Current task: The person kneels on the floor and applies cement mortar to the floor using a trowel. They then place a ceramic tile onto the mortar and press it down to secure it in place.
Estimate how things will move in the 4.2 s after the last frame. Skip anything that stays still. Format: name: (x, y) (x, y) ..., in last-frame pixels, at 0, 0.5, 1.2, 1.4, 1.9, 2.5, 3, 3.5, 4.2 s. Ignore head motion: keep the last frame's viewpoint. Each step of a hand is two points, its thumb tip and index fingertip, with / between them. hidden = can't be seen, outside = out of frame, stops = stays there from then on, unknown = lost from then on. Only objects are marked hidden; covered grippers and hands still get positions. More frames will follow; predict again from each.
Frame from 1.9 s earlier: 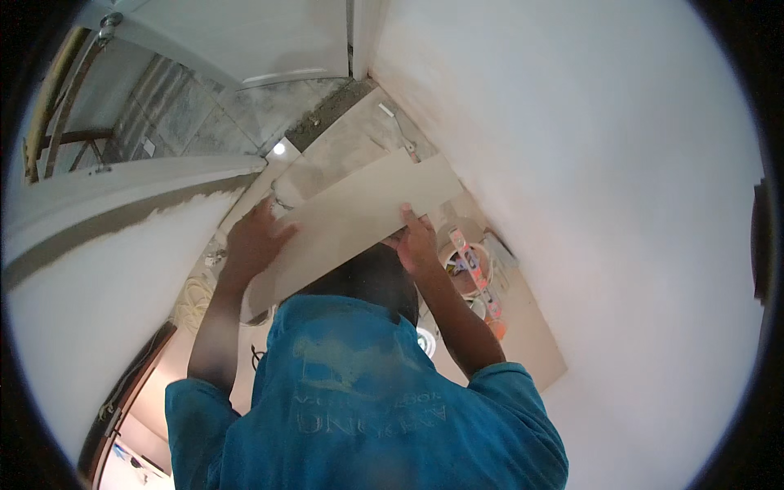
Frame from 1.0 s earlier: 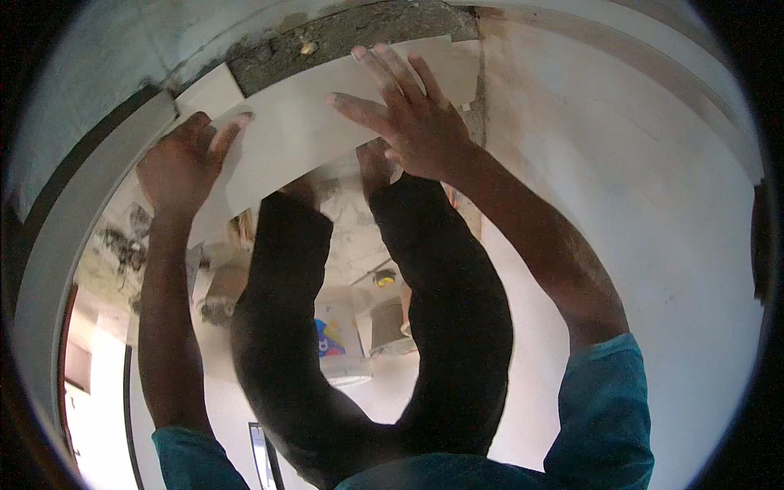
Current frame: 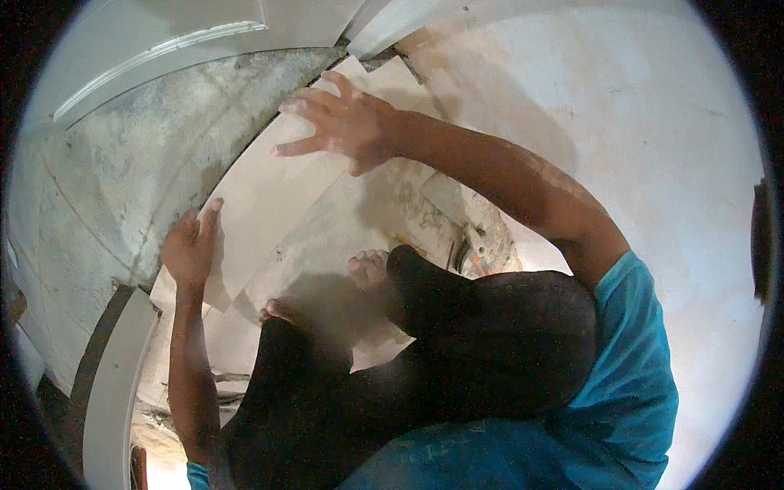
notched beige ceramic tile: (284, 181) (284, 175) (274, 166) (275, 173) (268, 172) (262, 177) (265, 172) (255, 183) (251, 177)
left hand: (217, 206)/(197, 223) (223, 191)/(204, 208) (211, 187)/(198, 209) (211, 187)/(199, 210) (207, 186)/(198, 214) (204, 192)/(195, 215) (198, 217)/(196, 206) (188, 215)/(184, 205) (187, 220)/(186, 211)
right hand: (353, 163)/(278, 156) (359, 153)/(284, 141) (332, 145)/(265, 140) (332, 143)/(269, 143) (324, 144)/(260, 144) (323, 154)/(255, 143) (275, 129)/(263, 114) (280, 99)/(281, 90) (281, 89)/(289, 81)

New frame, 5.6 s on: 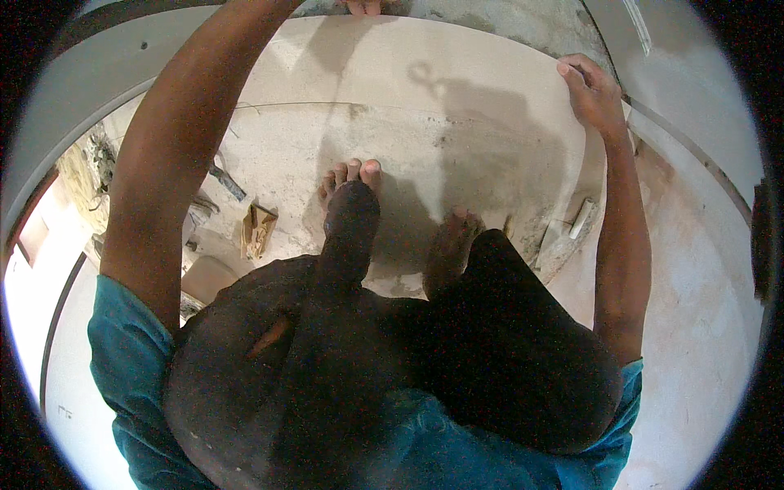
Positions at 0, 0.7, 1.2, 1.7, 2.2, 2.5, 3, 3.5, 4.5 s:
notched beige ceramic tile: (472, 71) (495, 82) (486, 85) (484, 83) (508, 81) (501, 77) (506, 69) stops
left hand: outside/(374, 1) (364, 36)/(378, 1) (358, 77)/outside (356, 69)/outside (329, 77)/outside (327, 83)/outside (340, 90)/outside (340, 87)/outside (330, 84)/outside
right hand: (565, 69)/(562, 63) (539, 74)/(554, 46) (488, 103)/(512, 32) (487, 100)/(513, 26) (475, 103)/(499, 31) (542, 62)/(567, 46) (563, 51)/(573, 69) stops

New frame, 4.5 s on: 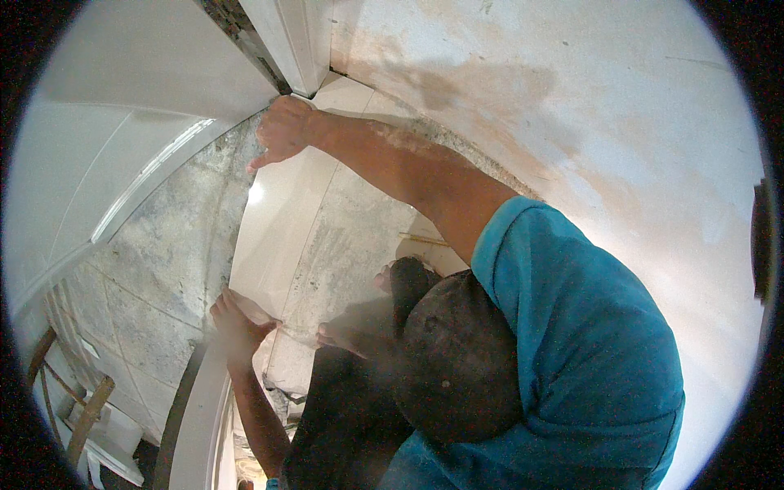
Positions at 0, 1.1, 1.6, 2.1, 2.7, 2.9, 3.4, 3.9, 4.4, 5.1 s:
notched beige ceramic tile: (282, 211) (281, 211) (282, 210) (281, 209) (294, 211) (291, 208) (293, 192) (290, 192) (313, 253) (284, 409)
left hand: (277, 325)/(224, 288) (276, 328)/(224, 290) (272, 327)/(223, 289) (269, 326)/(224, 289) (253, 298)/(235, 281) (238, 287)/(232, 277) (245, 293)/(224, 272) (243, 287)/(232, 271) (278, 315)/(261, 319) (295, 443)/(293, 447)
right hand: (255, 174)/(285, 140) (253, 172)/(282, 143) (253, 173)/(280, 143) (254, 173)/(283, 144) (270, 151)/(289, 121) (270, 140)/(286, 117) (271, 127)/(287, 99) (268, 131)/(283, 107) (271, 207)/(288, 176) (253, 268)/(244, 272)

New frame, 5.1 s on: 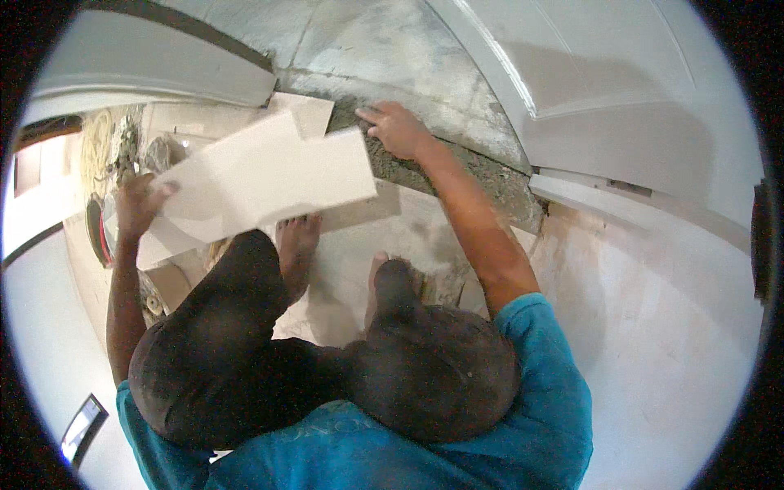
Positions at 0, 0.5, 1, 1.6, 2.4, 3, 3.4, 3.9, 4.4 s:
notched beige ceramic tile: (251, 181) (168, 229) (219, 284) (221, 306) (226, 304) (220, 310) stops
white bucket of mortar: (165, 157) (165, 157) (165, 157) (165, 157) (165, 157) (177, 287) (176, 298) (210, 271) (330, 213)
wooden-handled trowel: hidden hidden (161, 307) (161, 307) (161, 307) (160, 311) (156, 313) (149, 307) (279, 264)
left hand: (173, 188)/(160, 184) (152, 239)/(157, 255) (215, 278)/(218, 290) (222, 312)/(226, 313) (230, 320)/(224, 319) (167, 328)/(166, 323) (161, 344)/(155, 340) (144, 338)/(137, 312) (198, 262)/(201, 219)
right hand: (377, 129)/(368, 118) (404, 140)/(393, 131) (431, 139)/(432, 134) (383, 114)/(382, 101) (201, 184)/(186, 167) (158, 320)/(169, 307) (161, 325)/(163, 305) (161, 343)/(153, 314) (288, 330)/(318, 313)

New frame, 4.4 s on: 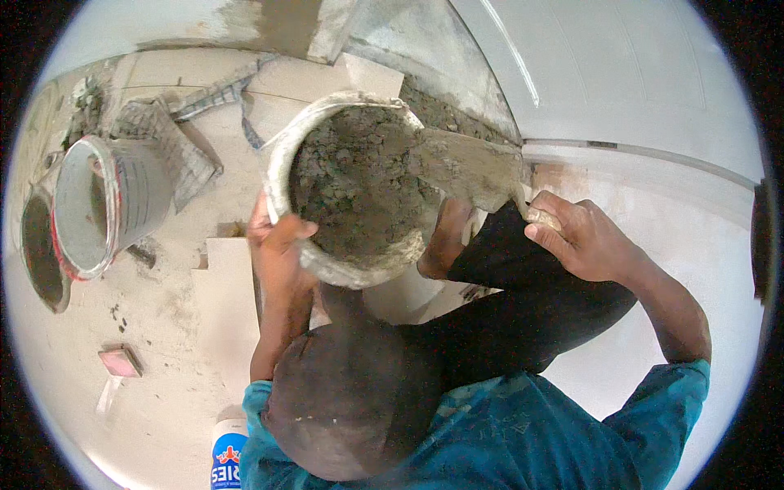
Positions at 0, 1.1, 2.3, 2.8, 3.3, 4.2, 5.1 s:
white bucket of mortar: (355, 190) (329, 190) (327, 202) (323, 199) (331, 203) (319, 198) (334, 199)
wooden-handled trowel: (496, 186) (421, 200) (405, 198) (431, 183) (393, 228) (410, 160) (398, 229)
left hand: (304, 227)/(291, 168) (244, 198)/(262, 179) (252, 209)/(259, 192) (249, 206)/(256, 193) (258, 212)/(267, 194) (240, 201)/(254, 187) (257, 210)/(270, 191)
right hand: (534, 233)/(536, 218) (449, 234)/(453, 221) (458, 241)/(460, 227) (466, 200)/(481, 194) (417, 250)/(427, 241) (467, 205)/(460, 190) (422, 246)/(432, 238)

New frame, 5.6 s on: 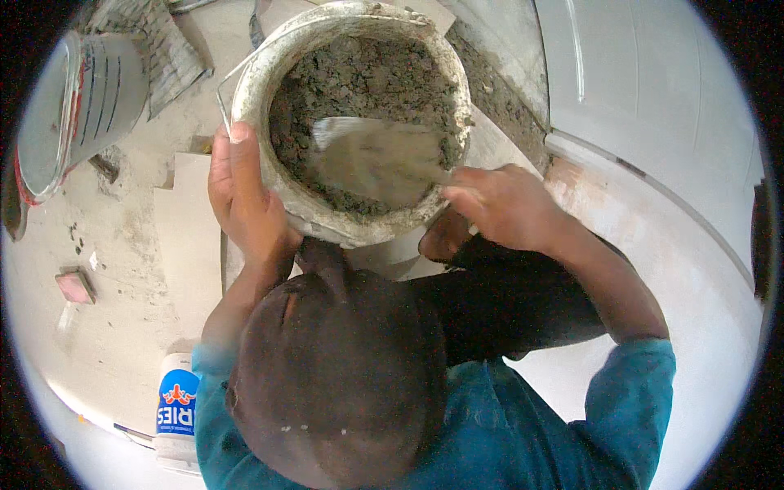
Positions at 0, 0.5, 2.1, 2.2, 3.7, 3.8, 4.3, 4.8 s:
wooden-handled trowel: (404, 169) (405, 186) (433, 130) (441, 131) (407, 162) (388, 166) (401, 151) (409, 163)
left hand: (237, 122)/(256, 108) (248, 125)/(268, 105) (249, 123)/(269, 109) (247, 125)/(268, 110) (244, 121)/(266, 103) (245, 117)/(267, 100) (232, 124)/(254, 109) (249, 115)/(273, 95)
right hand: (457, 194)/(465, 189) (428, 204)/(437, 200) (494, 191)/(487, 158) (491, 202)/(490, 172) (438, 198)/(450, 196) (418, 200)/(421, 192) (451, 212)/(453, 208) (426, 201)/(431, 190)

